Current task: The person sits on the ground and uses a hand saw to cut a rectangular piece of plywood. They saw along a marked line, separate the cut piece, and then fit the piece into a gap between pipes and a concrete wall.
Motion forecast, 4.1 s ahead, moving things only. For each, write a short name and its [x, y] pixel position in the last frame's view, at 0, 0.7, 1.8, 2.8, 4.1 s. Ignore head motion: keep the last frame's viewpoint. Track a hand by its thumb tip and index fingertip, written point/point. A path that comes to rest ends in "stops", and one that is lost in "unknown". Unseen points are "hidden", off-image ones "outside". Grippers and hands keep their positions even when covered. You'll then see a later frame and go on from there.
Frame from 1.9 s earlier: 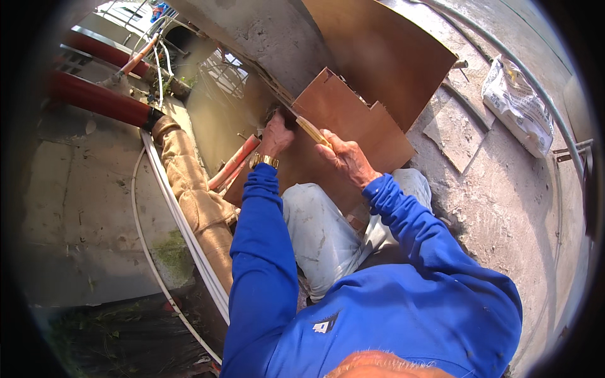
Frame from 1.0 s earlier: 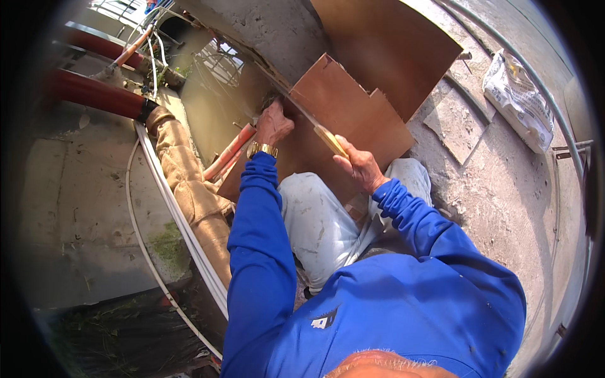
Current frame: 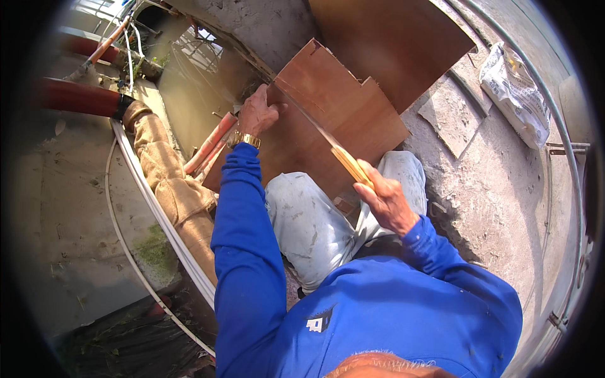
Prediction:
notched plywood sheet: [312, 128] [314, 112] [306, 128] [323, 95] [315, 131]
hand saw with wooden handle: [336, 148] [300, 110] [351, 165] [272, 89] [366, 190]
left hand: [283, 103]/[267, 93] [280, 103]/[269, 86] [274, 112]/[265, 95] [274, 102]/[262, 91] [279, 107]/[265, 94]
right hand: [355, 189]/[359, 164] [324, 154]/[327, 124] [373, 209]/[377, 177] [295, 122]/[298, 99] [379, 224]/[384, 194]

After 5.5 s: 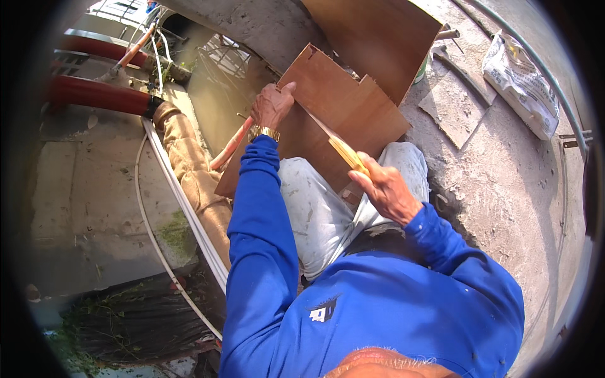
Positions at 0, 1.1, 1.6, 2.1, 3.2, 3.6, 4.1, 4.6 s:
hand saw with wooden handle: [334, 140] [340, 141] [387, 192] [367, 169] [358, 160] [380, 158] [342, 135] [492, 164]
right hand: [355, 177]/[360, 158] [359, 169]/[362, 152] [396, 224]/[397, 202] [382, 203]/[386, 179] [376, 197]/[382, 178] [399, 201]/[402, 175] [357, 164]/[362, 150] [472, 206]/[477, 191]

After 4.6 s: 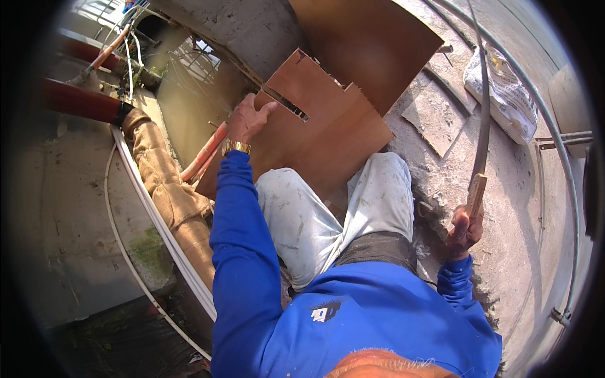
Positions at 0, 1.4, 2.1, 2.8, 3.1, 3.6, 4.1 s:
notched plywood sheet: [301, 130] [230, 176] [249, 165] [243, 175] [245, 173] [249, 175] [231, 165]
left hand: [274, 103]/[254, 103] [229, 203]/[242, 193] [253, 207]/[259, 206] [241, 218]/[250, 215] [246, 214]/[249, 214] [253, 214]/[253, 219] [261, 198]/[267, 197]
right hand: [461, 214]/[465, 199] [254, 152]/[258, 139] [247, 137]/[254, 115] [257, 135]/[254, 114] [260, 133]/[258, 113] [261, 136]/[261, 119] [252, 118]/[254, 103]

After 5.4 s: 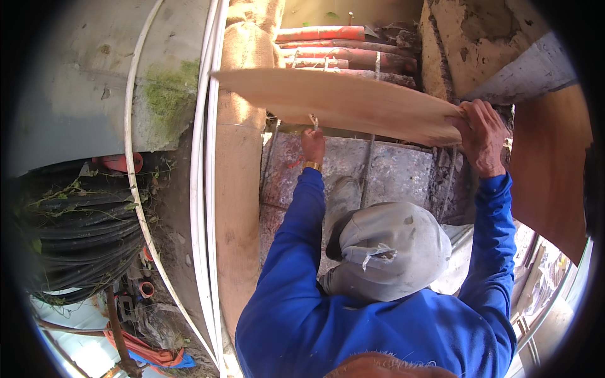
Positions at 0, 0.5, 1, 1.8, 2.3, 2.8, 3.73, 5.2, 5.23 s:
notched plywood sheet: [345, 102] [334, 110] [346, 103] [337, 103] [335, 103] [357, 106] [353, 92] [389, 62] [386, 61]
left hand: [318, 128]/[314, 128] [314, 124]/[313, 125] [316, 126]/[315, 123] [318, 121]/[313, 128] [316, 121]/[313, 126] [344, 139]/[343, 138] [368, 132]/[359, 133] [363, 123]/[361, 126] [363, 121]/[362, 125]
right hand: [454, 120]/[463, 110] [446, 124]/[455, 114] [449, 123]/[459, 111] [446, 121]/[457, 115] [442, 121]/[453, 115] [438, 118]/[449, 111] [436, 97]/[452, 91] [485, 108]/[497, 113] [486, 110]/[498, 115]

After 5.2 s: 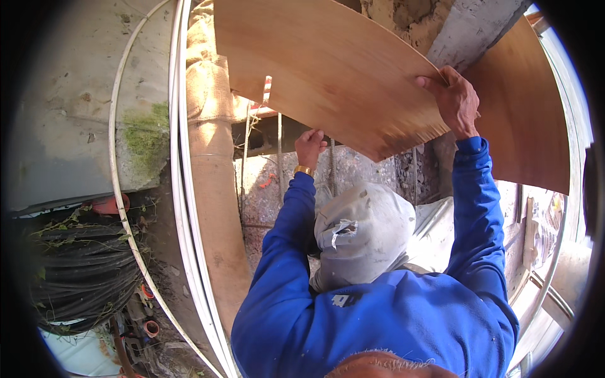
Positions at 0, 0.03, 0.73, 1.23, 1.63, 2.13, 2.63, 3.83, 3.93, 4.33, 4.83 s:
notched plywood sheet: [326, 68] [324, 68] [292, 111] [293, 109] [294, 120] [294, 114] [295, 115] [294, 118] [295, 118] [292, 120] [291, 73]
left hand: [320, 130]/[320, 133] [320, 128]/[320, 132] [322, 141]/[324, 142] [325, 140]/[328, 139] [325, 141]/[328, 141] [327, 142]/[329, 141] [335, 142]/[340, 145] [333, 139]/[348, 140] [334, 139]/[348, 140] [336, 140]/[348, 140] [269, 110]/[280, 96]
right hand: [416, 79]/[432, 80] [418, 81]/[434, 81] [367, 99]/[384, 89] [377, 95]/[394, 85] [369, 99]/[385, 90] [364, 93]/[381, 82] [365, 94]/[384, 85] [369, 97]/[386, 87] [368, 99]/[386, 88] [370, 101]/[387, 91] [430, 140]/[453, 139]

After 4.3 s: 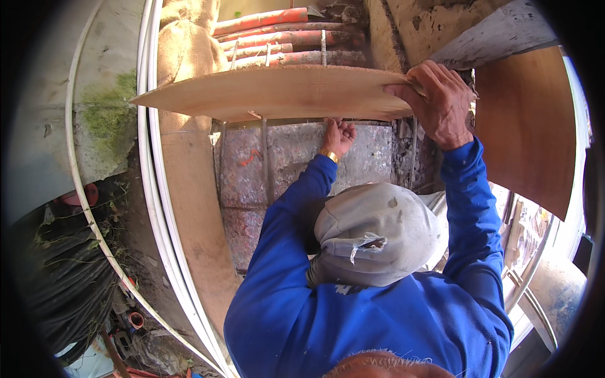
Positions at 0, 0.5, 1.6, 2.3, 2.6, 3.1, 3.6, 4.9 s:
notched plywood sheet: [284, 93] [295, 39] [510, 179] [518, 195] [520, 193] [518, 190] [515, 192] [513, 168]
hand saw with wooden handle: hidden hidden [484, 277] [529, 251] [522, 239] [548, 211] [492, 270] [556, 179]
left hand: [328, 116]/[341, 117] [257, 80]/[272, 63] [530, 116]/[511, 101] [563, 165]/[551, 145] [563, 163]/[553, 145] [563, 165]/[553, 146] [550, 159]/[551, 139] [535, 143]/[543, 116]
right hand: [393, 88]/[416, 81] [455, 149]/[477, 151] [467, 285]/[458, 284] [494, 279]/[510, 262] [486, 268]/[503, 254] [515, 236]/[524, 223] [465, 289]/[485, 280] [519, 207]/[531, 196]

